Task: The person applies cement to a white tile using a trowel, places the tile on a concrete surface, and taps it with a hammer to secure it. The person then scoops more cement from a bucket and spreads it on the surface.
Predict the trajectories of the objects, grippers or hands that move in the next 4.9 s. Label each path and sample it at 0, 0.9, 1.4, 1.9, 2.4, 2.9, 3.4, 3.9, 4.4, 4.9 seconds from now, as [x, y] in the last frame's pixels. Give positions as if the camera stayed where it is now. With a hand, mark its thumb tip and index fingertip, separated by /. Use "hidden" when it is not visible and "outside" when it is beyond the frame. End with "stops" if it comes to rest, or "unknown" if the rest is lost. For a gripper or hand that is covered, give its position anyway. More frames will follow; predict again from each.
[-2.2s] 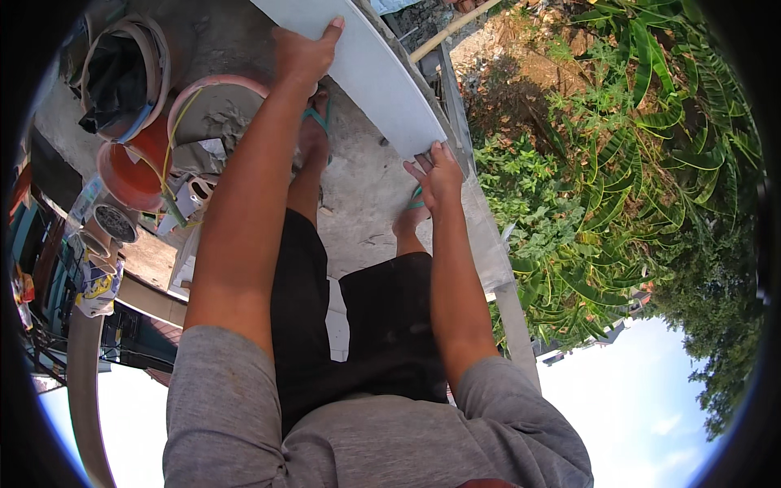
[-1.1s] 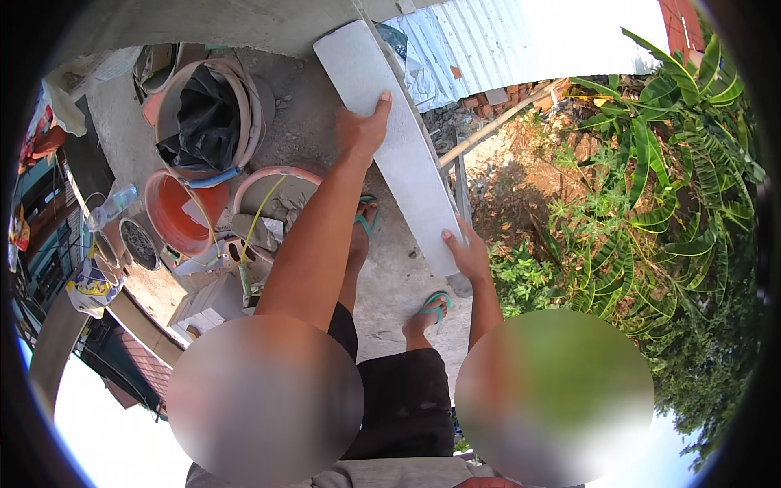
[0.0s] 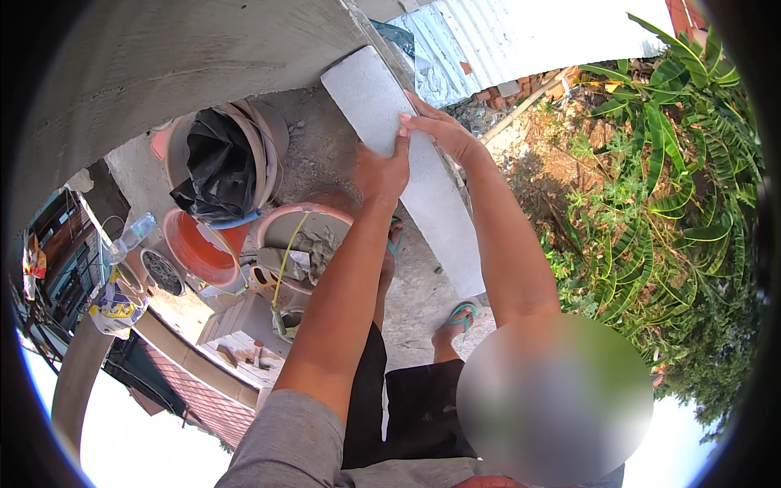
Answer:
long white concrete block: [415, 165] [423, 155] [420, 181] [427, 195] [427, 195] [427, 195] [427, 195] [427, 195] [407, 151] [415, 167]
claw hammer with orange and black handle: hidden [259, 354] [259, 354] [259, 354] [257, 336] [269, 403] [430, 430] [501, 377] [411, 162] [473, 182]
left hand: [403, 133]/[378, 142] [436, 158]/[374, 158] [386, 397]/[371, 371] [277, 356]/[286, 351] [252, 333]/[257, 328] [277, 407]/[280, 410] [414, 451]/[408, 436] [436, 230]/[382, 162] [408, 172]/[381, 109] [416, 179]/[377, 106]
right hand: [400, 120]/[408, 96] [425, 146]/[449, 119] [461, 268]/[475, 235] [504, 360]/[512, 342] [473, 358]/[481, 344] [415, 400]/[422, 387] [422, 423]/[412, 421] [488, 378]/[490, 366] [422, 197]/[429, 155] [456, 218]/[462, 197]

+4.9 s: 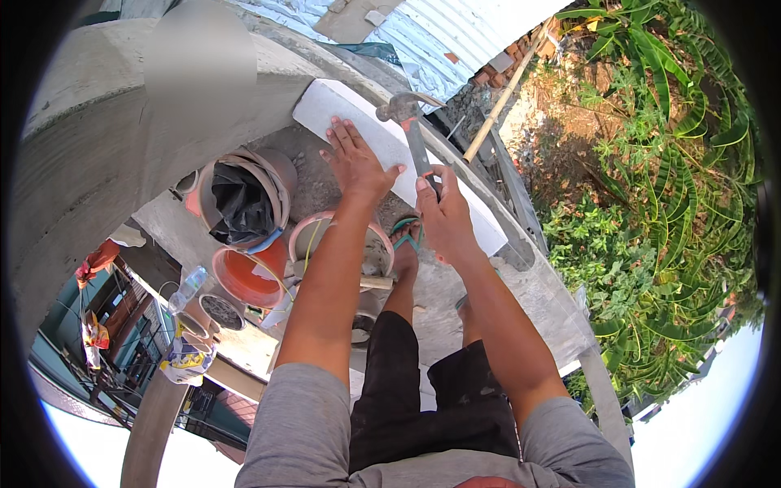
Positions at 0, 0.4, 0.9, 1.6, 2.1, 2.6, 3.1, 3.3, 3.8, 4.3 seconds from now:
long white concrete block: [397, 159] [391, 154] [384, 148] [403, 170] [399, 169] [398, 169] [397, 169] [394, 168] [382, 162] [386, 156]
claw hammer with orange and black handle: [417, 149] [460, 132] [386, 96] [494, 308] [494, 293] [477, 284] [481, 285] [480, 284] [470, 280] [475, 278]
right hand: [421, 184]/[425, 166] [456, 137]/[457, 128] [396, 109]/[395, 99] [489, 314]/[484, 309] [486, 293]/[482, 286] [474, 285]/[471, 280] [473, 285]/[469, 282] [475, 285]/[470, 282] [462, 281]/[465, 275] [465, 279]/[468, 273]

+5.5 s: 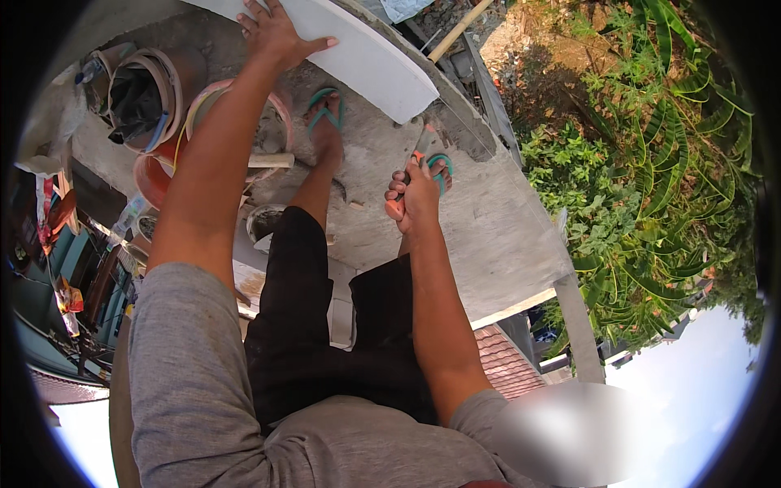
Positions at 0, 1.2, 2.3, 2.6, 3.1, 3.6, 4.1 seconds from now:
long white concrete block: [339, 43] [287, 14] [287, 11] [311, 22] [314, 32] [313, 32] [322, 30]
claw hammer with orange and black handle: [415, 161] [351, 46] outside [378, 110] [376, 133] [411, 164] [438, 198]
left hand: [331, 41]/outside [310, 23]/outside [307, 24]/outside [301, 26]/outside [290, 29]/outside stops
right hand: [413, 163]/[412, 164] [347, 93]/[358, 84] [294, 18]/[310, 29] [378, 143]/[383, 149] [381, 161]/[380, 176] [418, 169]/[401, 174] [431, 210]/[423, 218]

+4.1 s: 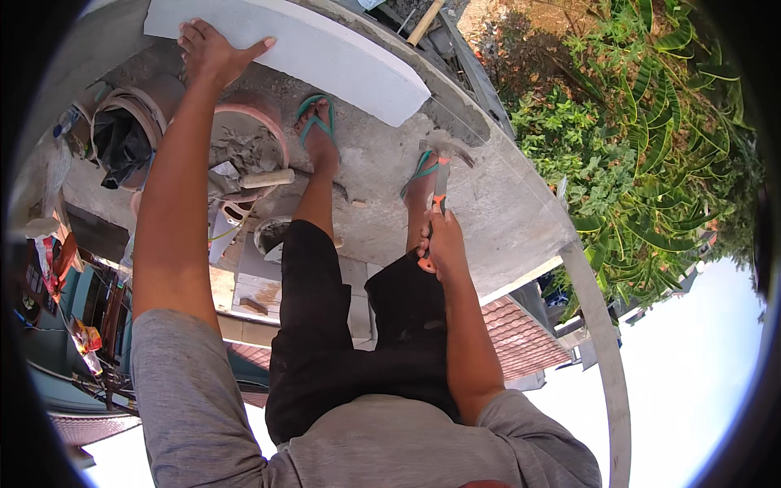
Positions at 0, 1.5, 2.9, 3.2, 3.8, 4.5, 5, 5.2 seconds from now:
long white concrete block: [299, 43] [296, 31] [292, 38] [288, 40] [277, 39] [284, 33] [288, 37] [288, 29]
claw hammer with orange and black handle: [439, 195] [377, 26] [418, 50] [401, 33] [197, 12] [230, 57] [418, 212] [461, 237]
left hand: [267, 43]/[192, 20] [282, 39]/[203, 19] [277, 45]/[199, 23] [277, 45]/[197, 23] [271, 39]/[202, 23] [271, 48]/[201, 28] [275, 46]/[198, 26] [255, 57]/[194, 32]
right hand: [434, 208]/[428, 216] [397, 63]/[399, 39] [425, 54]/[423, 43] [415, 56]/[421, 33] [231, 20]/[227, 0] [266, 87]/[272, 63] [429, 245]/[432, 237] [464, 269]/[466, 266]

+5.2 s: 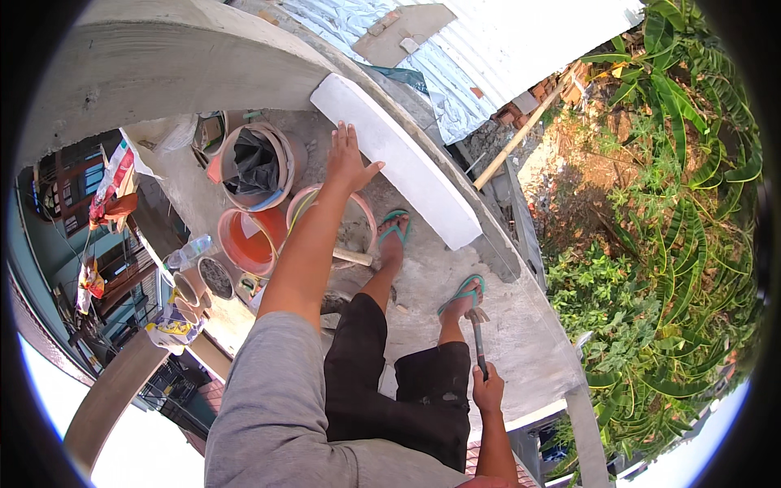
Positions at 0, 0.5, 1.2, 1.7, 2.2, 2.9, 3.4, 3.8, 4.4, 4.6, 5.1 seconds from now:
claw hammer with orange and black handle: [480, 344] [515, 385] [537, 375] [502, 411] [484, 415] [467, 423] [489, 431] [494, 433] [489, 428] [496, 424] [538, 414]
left hand: [381, 165]/[348, 124] [345, 335]/[330, 307] [375, 399]/[374, 382] [365, 416]/[355, 411] [344, 375]/[325, 369] [323, 320]/[315, 323] [385, 410]/[370, 400] [399, 430]/[379, 421] [402, 435]/[378, 429] [415, 436]/[392, 427] unknown
right hand: [476, 368]/[478, 368] [508, 399]/[507, 408] [527, 393]/[534, 395] [492, 423]/[493, 430] [476, 431]/[473, 436] [453, 431]/[442, 441] [478, 437]/[469, 443] [481, 442]/[478, 447] [479, 440]/[474, 444] [488, 435]/[485, 437] [528, 424]/[531, 430]

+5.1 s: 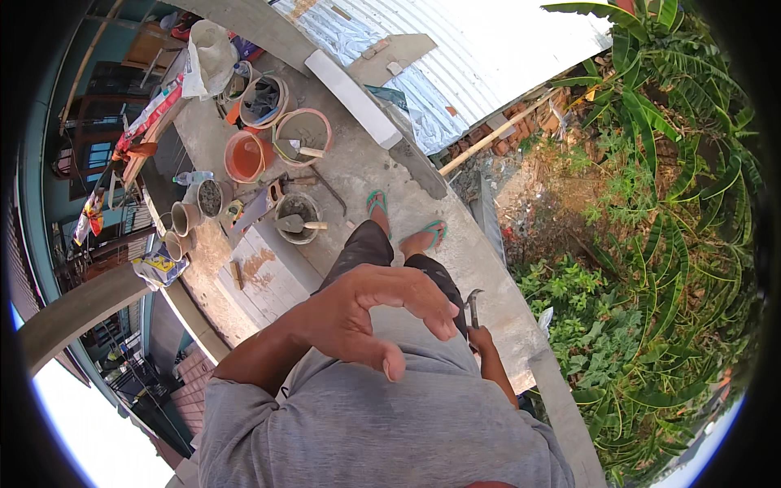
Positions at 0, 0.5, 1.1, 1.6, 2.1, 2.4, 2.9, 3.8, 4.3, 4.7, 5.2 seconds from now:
claw hammer with orange and black handle: [473, 314] [487, 282] [500, 294] [512, 304] [523, 307] [517, 304] [523, 296] hidden hidden hidden hidden
left hand: [398, 381]/[439, 330] outside outside outside outside/[463, 477] [406, 378]/[392, 364] [385, 356]/[373, 350] [344, 289]/[343, 289] [345, 284]/[342, 282] [355, 278]/[350, 279] [342, 284]/[334, 287]
right hand: [464, 325]/[470, 337] [490, 311]/[497, 315] [498, 322]/[508, 329] [513, 321]/[521, 324] [523, 320]/[531, 326] [515, 317]/[524, 323] [520, 311]/[529, 315] [499, 296]/[509, 300] [488, 285]/[495, 290] [493, 301]/[497, 309] [495, 312]/[496, 323]

